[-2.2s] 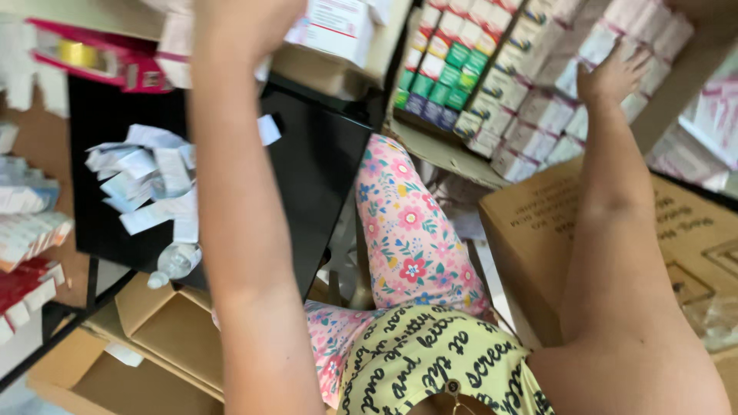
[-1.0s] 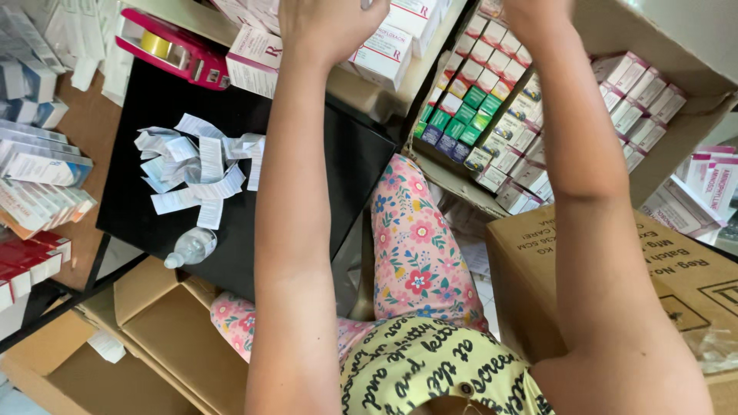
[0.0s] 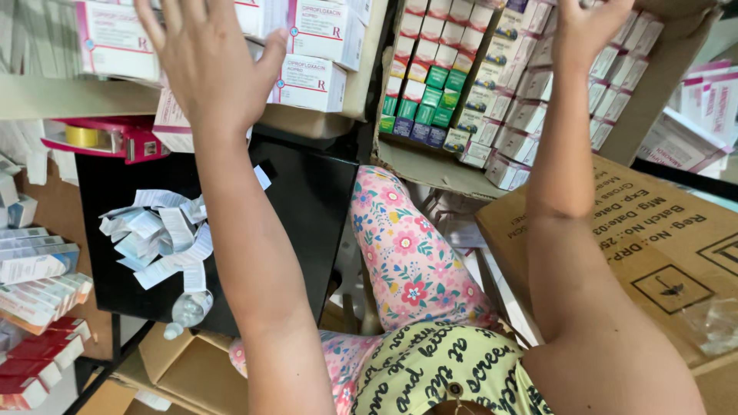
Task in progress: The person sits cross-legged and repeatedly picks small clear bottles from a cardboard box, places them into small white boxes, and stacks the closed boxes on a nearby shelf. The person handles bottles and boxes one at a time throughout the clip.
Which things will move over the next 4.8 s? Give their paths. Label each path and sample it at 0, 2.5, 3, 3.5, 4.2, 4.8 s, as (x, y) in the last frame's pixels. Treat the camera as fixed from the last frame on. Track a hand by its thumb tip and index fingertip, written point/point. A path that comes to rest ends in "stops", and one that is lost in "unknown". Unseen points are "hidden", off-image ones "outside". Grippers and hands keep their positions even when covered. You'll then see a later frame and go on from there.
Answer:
white and pink medicine box: hidden (550, 27) (489, 4) hidden hidden hidden
white and pink medicine box: hidden hidden hidden (324, 57) (544, 50) (524, 67)
white and pink medicine box: hidden hidden hidden hidden (289, 71) (426, 94)
right hand: outside (527, 43)/(556, 26) (478, 17)/outside (326, 47)/(368, 6) (519, 70)/(554, 57) (436, 117)/(433, 73)

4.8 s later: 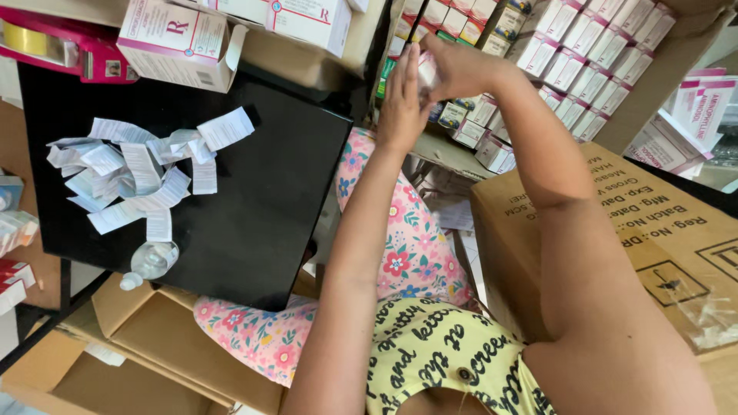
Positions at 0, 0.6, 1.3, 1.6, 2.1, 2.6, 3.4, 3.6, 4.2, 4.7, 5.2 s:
white and pink medicine box: (426, 71) (512, 93) hidden hidden hidden hidden hidden hidden hidden hidden hidden
white and pink medicine box: hidden hidden hidden hidden hidden (513, 98) (512, 115) (512, 115) (512, 115) (512, 115) hidden
white and pink medicine box: hidden hidden hidden hidden hidden hidden (465, 101) (465, 99) (486, 138) (475, 140) (495, 140)
left hand: (431, 104)/(417, 50) (436, 100)/(429, 71) unknown
right hand: (433, 97)/(434, 49) (492, 93)/(537, 72) unknown

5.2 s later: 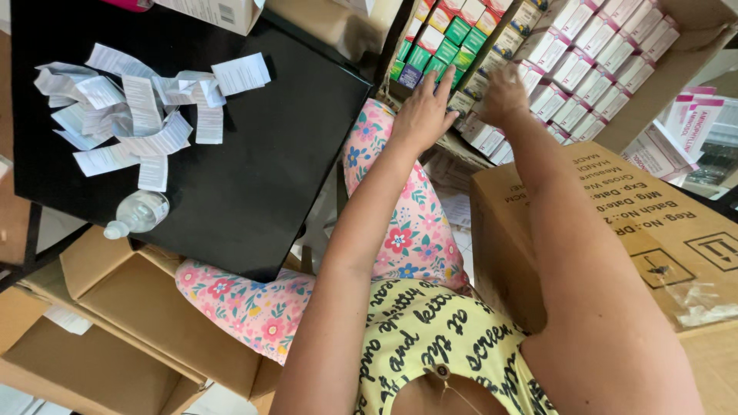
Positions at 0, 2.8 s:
left hand: (456, 114)/(450, 64) (216, 18)/outside

